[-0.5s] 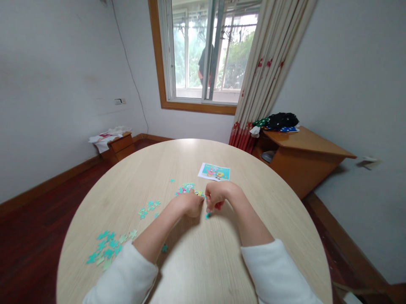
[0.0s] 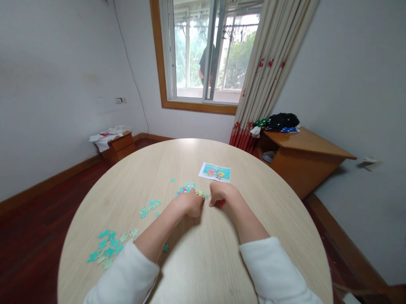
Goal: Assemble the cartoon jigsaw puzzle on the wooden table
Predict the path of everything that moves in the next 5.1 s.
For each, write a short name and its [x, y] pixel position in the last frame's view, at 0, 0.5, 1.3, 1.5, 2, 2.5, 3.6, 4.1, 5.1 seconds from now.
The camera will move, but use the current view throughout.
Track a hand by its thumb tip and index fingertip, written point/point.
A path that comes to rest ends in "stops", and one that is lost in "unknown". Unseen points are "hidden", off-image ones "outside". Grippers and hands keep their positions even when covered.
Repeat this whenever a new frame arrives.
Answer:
turquoise puzzle piece: [211, 205] [211, 188] [209, 190] [208, 188] [205, 191] [205, 191] [207, 193] hidden hidden
pile of loose turquoise puzzle pieces: [110, 246] [110, 246] [110, 246] [110, 246] [110, 246] [110, 246] [110, 246] [110, 246] [121, 235]
left hand: [197, 213]/[204, 204] [198, 212]/[204, 203] [198, 216]/[201, 203] [197, 217]/[201, 203] [198, 218]/[202, 201] [199, 215]/[203, 200] [200, 204]/[202, 198] [133, 205]/[134, 210] [173, 239]/[161, 212]
right hand: [212, 207]/[214, 205] [211, 192]/[212, 195] [212, 193]/[211, 192] [211, 192]/[207, 189] [207, 191]/[206, 192] [209, 192]/[208, 193] [208, 193]/[210, 193] [206, 189]/[211, 192] [212, 179]/[215, 187]

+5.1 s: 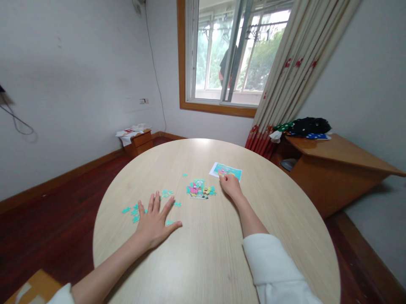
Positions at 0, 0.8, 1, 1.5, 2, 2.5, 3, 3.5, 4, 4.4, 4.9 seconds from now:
pile of loose turquoise puzzle pieces: [140, 212] [153, 190] [159, 188] [162, 188] [166, 180] [171, 178] stops
left hand: [182, 222]/[173, 198] [180, 189]/[178, 179] [176, 188]/[175, 178] [161, 219]/[151, 198] [182, 189]/[175, 177] [183, 181]/[179, 173] [183, 181]/[180, 173] [173, 181]/[181, 177] [177, 181]/[181, 177] [180, 181]/[183, 177] [176, 174]/[178, 174]
right hand: [221, 176]/[223, 184] [223, 176]/[223, 184] [227, 174]/[228, 182] [226, 174]/[229, 183] [224, 176]/[229, 184] [224, 176]/[227, 183] [224, 187]/[223, 184] [223, 185]/[222, 184] [220, 183]/[218, 184] stops

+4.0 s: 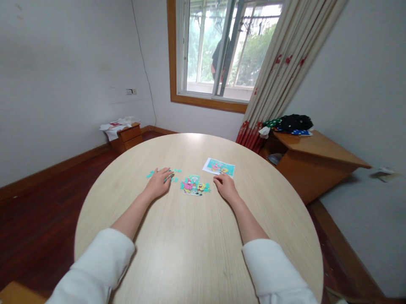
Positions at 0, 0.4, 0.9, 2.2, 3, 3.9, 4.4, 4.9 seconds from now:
pale patterned puzzle piece: hidden hidden hidden hidden [164, 169] [171, 173] stops
left hand: [170, 178]/[174, 174] [172, 179]/[176, 174] [168, 171]/[171, 171] [168, 175]/[170, 177] [163, 167]/[162, 168] [173, 175]/[171, 172] stops

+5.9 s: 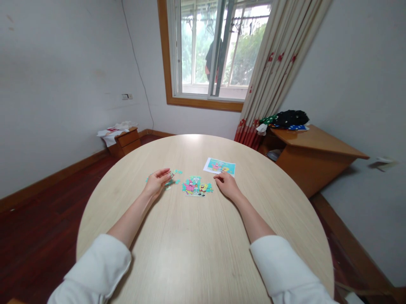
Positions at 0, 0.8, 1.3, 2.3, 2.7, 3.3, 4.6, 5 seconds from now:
pale patterned puzzle piece: [171, 172] [170, 173] [168, 173] [177, 177] [182, 181] [183, 185] [183, 192] [183, 192]
left hand: [172, 175]/[169, 170] [169, 173]/[167, 169] [169, 173]/[164, 172] [178, 177]/[175, 176] [182, 179]/[181, 177] [185, 186]/[183, 183] [185, 192]/[183, 192] [183, 193]/[182, 193]

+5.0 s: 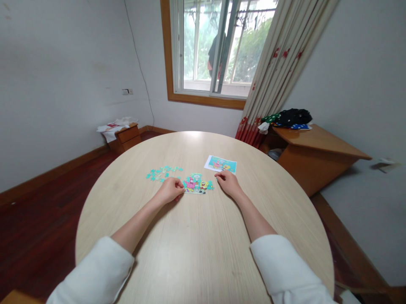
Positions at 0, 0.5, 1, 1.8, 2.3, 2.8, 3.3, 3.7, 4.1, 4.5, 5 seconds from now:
left hand: [184, 191]/[183, 190] [183, 190]/[184, 192] [181, 192]/[187, 195] [179, 187]/[182, 192] [181, 188]/[183, 194] [176, 182]/[181, 186] [151, 172]/[153, 167] [149, 175]/[154, 171] [151, 177]/[156, 172] [151, 177]/[157, 172] [157, 173]/[159, 174]

